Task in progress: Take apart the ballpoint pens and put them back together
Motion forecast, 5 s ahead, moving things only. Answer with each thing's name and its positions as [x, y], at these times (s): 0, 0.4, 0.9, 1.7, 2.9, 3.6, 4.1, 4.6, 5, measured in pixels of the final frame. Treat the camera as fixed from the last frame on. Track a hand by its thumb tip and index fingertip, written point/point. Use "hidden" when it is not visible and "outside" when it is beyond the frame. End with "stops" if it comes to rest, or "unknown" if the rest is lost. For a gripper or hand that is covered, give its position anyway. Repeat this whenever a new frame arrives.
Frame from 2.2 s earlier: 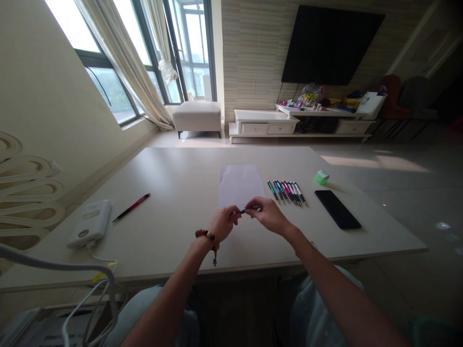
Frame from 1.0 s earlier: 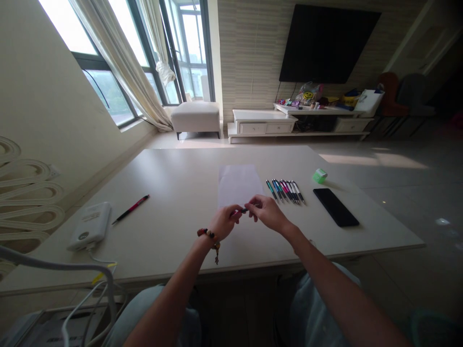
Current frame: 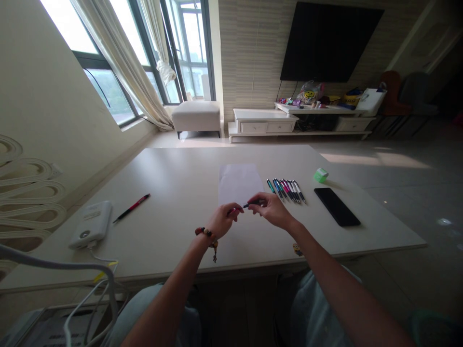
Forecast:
pink pen barrel: [234, 211] [240, 216] [238, 226] [240, 234] [222, 228] [231, 221] [235, 226] stops
black pen grip with silver tip: [250, 204] [255, 195] [259, 213] [256, 222] stops
thin pen refill: hidden [247, 206] [241, 203] [243, 211] [242, 215] [240, 224] stops
left hand: [239, 212]/[244, 214] [247, 208]/[248, 217] [243, 210]/[243, 218] [246, 215]/[247, 224] [228, 210]/[227, 212] [231, 218]/[230, 215] [236, 261]/[236, 265] [243, 272]/[244, 272] [233, 244]/[232, 245]
right hand: [248, 207]/[248, 204] [256, 193]/[255, 193] [257, 218]/[258, 206] [244, 206]/[245, 210] [238, 208]/[240, 208] [260, 206]/[258, 204] [257, 292]/[253, 290] [252, 308]/[247, 303] [246, 263]/[246, 263]

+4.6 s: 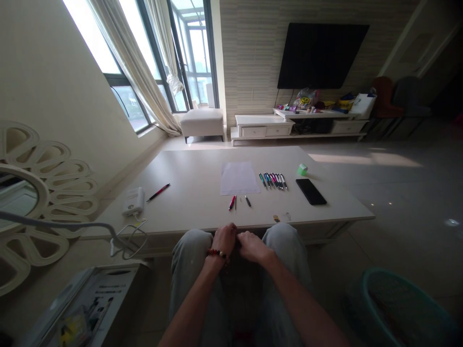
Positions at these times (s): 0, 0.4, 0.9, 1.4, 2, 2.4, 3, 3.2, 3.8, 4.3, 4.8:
pink pen barrel: [232, 202] [232, 202] [228, 197] [229, 185] [231, 187] [230, 187] [224, 184] [220, 184] [228, 185] stops
thin pen refill: [236, 203] [236, 203] [240, 190] [245, 174] [237, 182] [233, 180] [228, 178] [223, 177] [234, 181] stops
small pen spring: [241, 200] [241, 200] [241, 200] [241, 200] [241, 200] [241, 200] [241, 200] [232, 201] [241, 173] [239, 176] [236, 178]
left hand: [236, 228]/[237, 230] [230, 212]/[229, 214] [230, 197]/[228, 200] [231, 188]/[230, 189] [233, 189]/[233, 189] [233, 186]/[236, 189] [225, 182]/[228, 188] [221, 181]/[225, 187] [230, 185]/[232, 191] stops
right hand: [241, 247]/[238, 247] [238, 222]/[238, 224] [233, 203]/[235, 202] [242, 175]/[241, 178] [237, 176]/[235, 178] [234, 184]/[234, 184] [239, 195]/[238, 196] [233, 199]/[234, 198] [245, 171]/[245, 173] [241, 173]/[241, 175] [242, 191]/[246, 192]

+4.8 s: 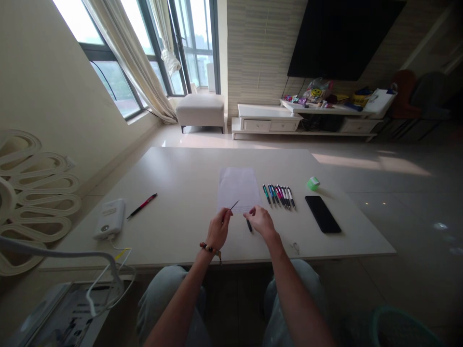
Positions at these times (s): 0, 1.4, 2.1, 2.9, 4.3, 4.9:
pink pen barrel: [228, 212] [228, 217] [228, 215] [229, 216] [238, 216] [229, 213]
black pen grip with silver tip: [249, 225] [237, 212] [236, 210] [236, 211] [248, 211] [217, 212]
left hand: [230, 213]/[232, 217] [232, 216]/[234, 214] [231, 217]/[234, 216] [232, 218]/[235, 216] [241, 217]/[244, 216] [225, 208]/[229, 210]
right hand: [244, 214]/[248, 215] [239, 206]/[242, 213] [240, 207]/[240, 212] [240, 208]/[239, 209] [245, 206]/[247, 208] [241, 223]/[241, 208]

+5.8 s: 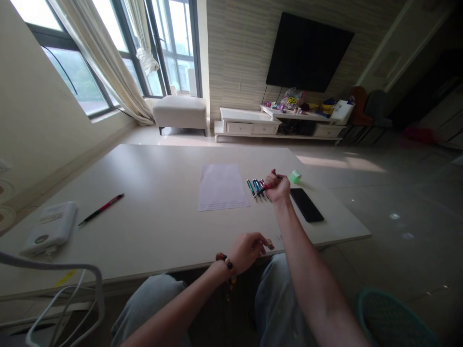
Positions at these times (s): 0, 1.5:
pink pen barrel: [270, 185] [253, 189]
black pen grip with silver tip: [260, 192] [248, 197]
left hand: [259, 246]/[268, 246] [248, 223]/[251, 213]
right hand: [279, 173]/[276, 171] [251, 179]/[251, 185]

